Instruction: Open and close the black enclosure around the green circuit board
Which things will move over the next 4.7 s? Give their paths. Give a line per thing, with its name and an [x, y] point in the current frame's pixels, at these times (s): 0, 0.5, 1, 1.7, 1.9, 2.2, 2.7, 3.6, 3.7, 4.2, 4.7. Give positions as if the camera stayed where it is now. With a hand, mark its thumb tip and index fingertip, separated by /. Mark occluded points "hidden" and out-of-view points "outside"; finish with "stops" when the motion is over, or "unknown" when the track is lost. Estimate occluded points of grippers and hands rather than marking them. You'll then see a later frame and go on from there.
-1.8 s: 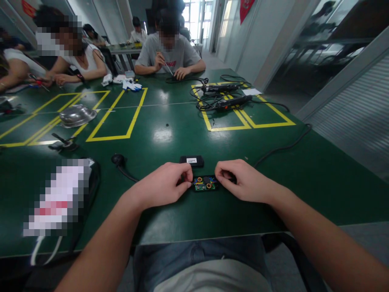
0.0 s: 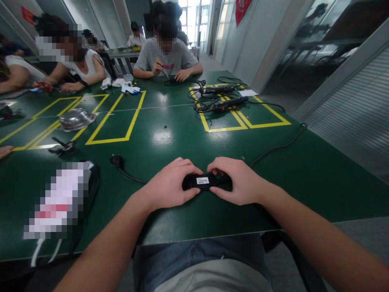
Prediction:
black enclosure cover with white label: [203, 180] [203, 180] [203, 180] [203, 180] [203, 180] [203, 180] [203, 178] [188, 162] stops
left hand: [196, 190]/[203, 179] [197, 190]/[202, 180] [197, 190]/[201, 180] [197, 190]/[200, 180] [197, 190]/[199, 181] [197, 190]/[200, 181] [198, 187]/[201, 177] [189, 185]/[187, 187] stops
right hand: [213, 187]/[210, 177] [210, 187]/[210, 180] [210, 187]/[211, 180] [210, 188]/[211, 180] [210, 188]/[211, 180] [210, 188]/[210, 180] [209, 188]/[207, 172] [216, 186]/[220, 184] [215, 185]/[221, 184] stops

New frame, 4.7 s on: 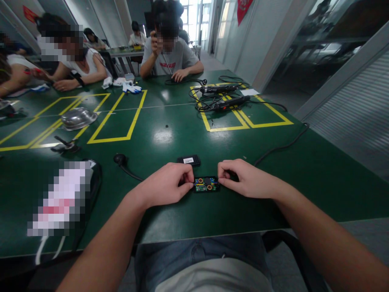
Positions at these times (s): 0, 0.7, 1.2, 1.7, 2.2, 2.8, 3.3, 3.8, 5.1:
black enclosure cover with white label: [189, 161] [189, 161] [190, 160] [203, 177] [204, 178] [204, 178] [198, 164] [193, 161] [192, 162]
left hand: [189, 185]/[190, 188] [191, 184]/[192, 181] [189, 168]/[190, 156] [201, 187]/[207, 177] [200, 188]/[206, 178] [200, 188]/[205, 178] [197, 171]/[199, 162] [193, 181]/[191, 177] [188, 169]/[192, 160]
right hand: [218, 180]/[225, 184] [218, 180]/[222, 184] [216, 173]/[210, 167] [216, 187]/[208, 174] [209, 187]/[211, 178] [209, 186]/[211, 179] [211, 181]/[213, 169] [215, 180]/[218, 180] [220, 174]/[211, 162]

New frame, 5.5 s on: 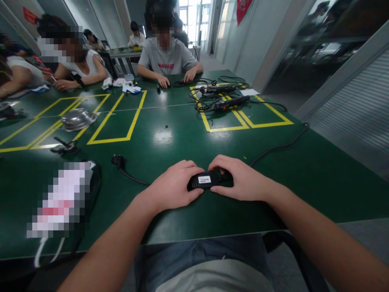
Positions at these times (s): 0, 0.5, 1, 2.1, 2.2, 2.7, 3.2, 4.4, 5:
black enclosure cover with white label: [205, 179] [205, 179] [204, 178] [189, 161] [189, 161] [189, 161] [189, 161] [202, 177] [203, 178]
left hand: [200, 190]/[205, 179] [202, 191]/[204, 180] [202, 191]/[204, 180] [193, 184]/[189, 182] [191, 184]/[188, 184] [191, 182]/[188, 185] [188, 181]/[187, 185] [200, 188]/[203, 176] [200, 189]/[203, 177]
right hand: [212, 188]/[209, 176] [211, 187]/[209, 180] [211, 187]/[209, 180] [216, 182]/[216, 181] [216, 181]/[216, 181] [215, 179]/[217, 183] [215, 179]/[219, 183] [210, 186]/[210, 178] [210, 187]/[210, 178]

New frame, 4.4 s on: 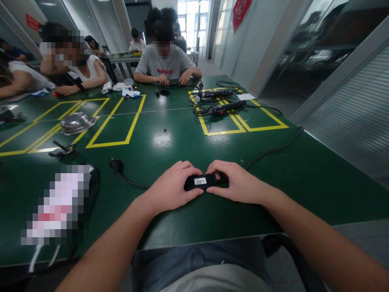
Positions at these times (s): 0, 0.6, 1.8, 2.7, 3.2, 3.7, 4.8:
black enclosure cover with white label: [201, 181] [201, 181] [187, 167] [188, 165] [191, 164] [201, 181] [189, 166]
left hand: [198, 191]/[202, 179] [198, 192]/[202, 181] [186, 172]/[186, 166] [186, 186]/[185, 191] [189, 171]/[192, 158] [200, 191]/[204, 178] [186, 170]/[188, 161]
right hand: [208, 190]/[208, 182] [208, 190]/[209, 182] [213, 184]/[214, 183] [214, 180]/[214, 183] [216, 183]/[208, 166] [209, 189]/[208, 180] [214, 182]/[215, 181]

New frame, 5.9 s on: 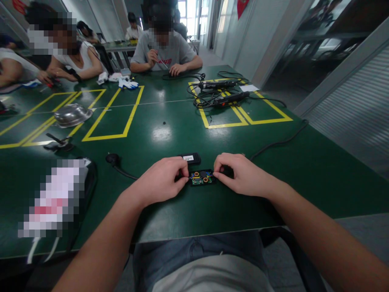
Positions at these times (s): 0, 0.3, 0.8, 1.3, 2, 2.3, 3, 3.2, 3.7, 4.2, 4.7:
black enclosure cover with white label: [189, 159] [189, 159] [196, 163] [202, 174] [202, 174] [203, 174] [193, 158] [187, 157] stops
left hand: [182, 179]/[183, 182] [185, 166]/[190, 162] [192, 171]/[197, 157] [198, 184]/[205, 172] [198, 184]/[205, 172] [198, 184]/[205, 172] [191, 164]/[193, 156] [183, 162]/[186, 156] [187, 178]/[185, 180] [186, 175]/[186, 179] [183, 170]/[186, 173]
right hand: [215, 174]/[217, 177] [215, 173]/[214, 171] [218, 179]/[207, 158] [209, 182]/[207, 174] [209, 182]/[208, 174] [208, 182]/[208, 174] [209, 176]/[209, 159] [213, 176]/[213, 171] [214, 176]/[213, 176] [214, 173]/[216, 176] [215, 173]/[216, 177]

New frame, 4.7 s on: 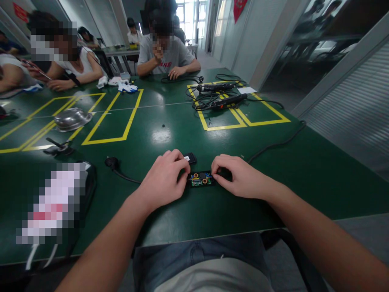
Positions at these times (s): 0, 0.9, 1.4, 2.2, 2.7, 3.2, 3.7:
black enclosure cover with white label: [188, 159] [202, 175] [202, 176] [201, 176] [186, 156] [189, 153] [185, 154]
corded black enclosure base with green circuit board: [201, 178] [203, 183] [202, 184] [203, 184] [198, 178] [197, 175] [192, 176]
left hand: [183, 172]/[186, 175] [199, 185]/[204, 173] [196, 186]/[201, 175] [196, 187]/[200, 176] [183, 160]/[185, 153] [193, 150]/[197, 143] [182, 182]/[176, 178]
right hand: [214, 175]/[215, 179] [208, 184]/[208, 177] [206, 186]/[206, 178] [206, 186]/[206, 177] [202, 178]/[205, 170] [195, 182]/[196, 172] [204, 180]/[204, 176]

